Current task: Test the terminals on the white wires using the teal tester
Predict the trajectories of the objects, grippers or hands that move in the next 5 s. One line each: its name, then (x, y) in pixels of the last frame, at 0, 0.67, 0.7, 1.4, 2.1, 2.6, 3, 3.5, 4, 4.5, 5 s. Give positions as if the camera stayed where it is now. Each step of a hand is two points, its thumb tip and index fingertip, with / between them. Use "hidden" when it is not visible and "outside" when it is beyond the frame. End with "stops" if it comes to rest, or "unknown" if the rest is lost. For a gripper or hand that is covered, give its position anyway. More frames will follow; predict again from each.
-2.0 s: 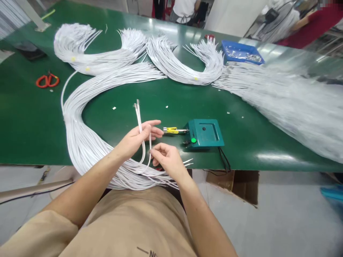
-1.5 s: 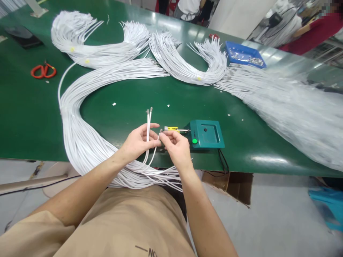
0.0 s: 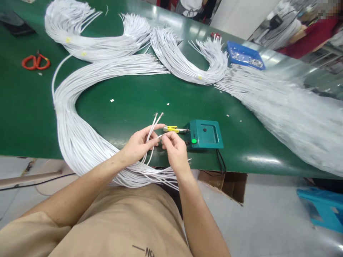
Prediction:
few white wires with metal terminals: (148, 141) (151, 142) (152, 142) (153, 135) (154, 138) (148, 136) (156, 143) (150, 143) (147, 143) stops
left hand: (161, 139)/(165, 125) (159, 139)/(166, 133) (160, 139)/(166, 132) (166, 132)/(164, 124) (164, 133)/(162, 125) (158, 127)/(159, 126) (165, 142)/(166, 145) (166, 142)/(165, 130) (163, 141)/(160, 129) (162, 138)/(161, 142) (160, 136)/(159, 140)
right hand: (164, 134)/(162, 138) (163, 136)/(163, 139) (163, 135)/(163, 139) (178, 129)/(175, 130) (176, 129)/(173, 128) (149, 155)/(147, 157) (166, 131)/(166, 131) (169, 126)/(170, 130) (162, 131)/(163, 133) (165, 130)/(162, 127) (165, 130)/(160, 130)

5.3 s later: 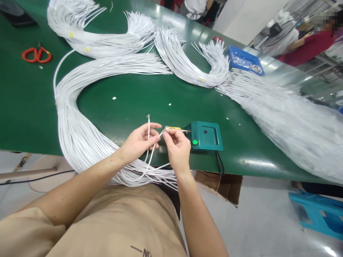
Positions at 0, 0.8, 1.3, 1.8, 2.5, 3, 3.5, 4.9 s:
few white wires with metal terminals: (149, 141) (152, 139) (154, 137) (154, 138) (149, 138) (158, 146) (155, 146) (153, 147)
left hand: (163, 136)/(161, 129) (164, 136)/(167, 128) (169, 131)/(167, 124) (167, 132)/(166, 125) (163, 132)/(161, 129) (169, 149)/(165, 148) (162, 144)/(160, 134) (161, 140)/(160, 139)
right hand: (165, 133)/(163, 133) (166, 132)/(164, 137) (180, 130)/(178, 130) (180, 130)/(178, 131) (152, 158)/(148, 161) (159, 134)/(161, 135) (179, 122)/(173, 126) (167, 129)/(162, 130)

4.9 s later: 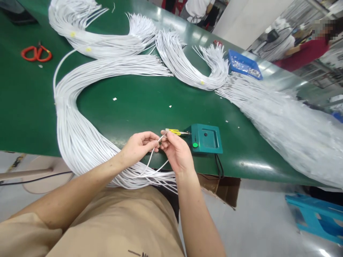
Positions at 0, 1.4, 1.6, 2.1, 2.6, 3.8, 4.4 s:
bundle of white wires: (70, 120) (70, 120) (70, 120) (70, 120) (68, 129) (93, 157) (145, 221)
left hand: (162, 142)/(161, 142) (165, 136)/(165, 128) (164, 137)/(163, 128) (160, 143)/(160, 136) (30, 144)/(38, 151) outside/(144, 238) (145, 200)/(162, 184)
right hand: (168, 132)/(163, 132) (181, 132)/(179, 131) (176, 133)/(174, 130) (142, 165)/(140, 169) (131, 170)/(140, 166) (157, 222)/(154, 175) unknown

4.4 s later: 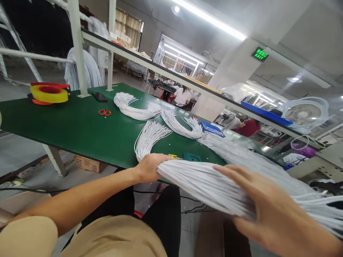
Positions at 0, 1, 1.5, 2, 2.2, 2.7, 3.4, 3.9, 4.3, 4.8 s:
bundle of white wires: (169, 170) (91, 157) (87, 158) (100, 126) (111, 139) (109, 142) (105, 140) (113, 139) (116, 133) (119, 136)
left hand: (165, 169)/(173, 160) (97, 135)/(103, 134) (105, 114)/(113, 115) (140, 95)/(135, 102) (140, 111)/(133, 105) (140, 125)/(134, 114) (143, 123)/(136, 114) (149, 125)/(146, 116) (134, 148)/(134, 143) (140, 149)/(144, 147)
right hand: (238, 201)/(217, 167) (132, 179)/(131, 165) (136, 182)/(133, 178) (130, 159)/(129, 152) (129, 156)/(130, 144) (135, 157)/(138, 149) (130, 152)/(132, 146) (133, 152)/(136, 150) (146, 152)/(147, 141) (190, 170)/(190, 151)

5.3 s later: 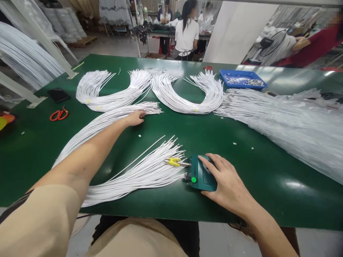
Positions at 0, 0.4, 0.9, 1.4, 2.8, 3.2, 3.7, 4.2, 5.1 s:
bundle of white wires: (65, 158) (72, 150) (55, 176) (48, 181) (63, 174) (61, 179) (57, 182) (54, 176) (42, 185)
teal tester with yellow clip: (206, 173) (212, 190) (210, 197) (217, 182) stops
left hand: (144, 122)/(147, 116) (136, 139)/(139, 131) (136, 196)/(141, 161) (142, 164)/(143, 155) (136, 190)/(135, 177) (134, 190)/(137, 185) (136, 185)/(144, 180) (137, 173)/(142, 170) (163, 194)/(163, 190)
right hand: (205, 185)/(199, 157) (215, 201)/(206, 172) (210, 211)/(201, 180) (189, 211)/(182, 186) (148, 195)/(145, 190) (151, 194)/(147, 193) (152, 194)/(148, 193) (154, 193)/(149, 193) (165, 177)/(165, 177)

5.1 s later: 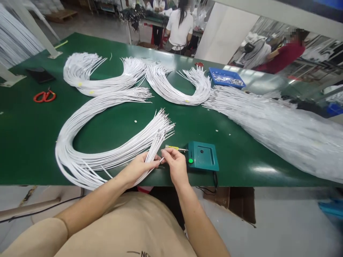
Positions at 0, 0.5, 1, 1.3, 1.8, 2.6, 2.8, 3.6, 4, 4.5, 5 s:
bundle of white wires: (64, 144) (62, 146) (64, 146) (66, 146) (66, 147) (70, 144) (71, 144) (75, 143) stops
left hand: (162, 162)/(161, 161) (160, 158)/(157, 159) (159, 158)/(156, 158) (160, 159)/(157, 158) (160, 159)/(156, 158) (164, 154)/(165, 145) (165, 150)/(165, 142) (166, 149)/(166, 142) (166, 151)/(164, 148) (167, 149)/(164, 142) (166, 150)/(164, 143)
right hand: (163, 149)/(162, 150) (162, 151)/(162, 153) (163, 153)/(160, 153) (167, 149)/(161, 152) (165, 149)/(160, 153) (170, 149)/(169, 147) (177, 149)/(175, 146) (171, 142)/(168, 141) (165, 145)/(164, 147) (175, 148)/(173, 147) (180, 147)/(175, 149)

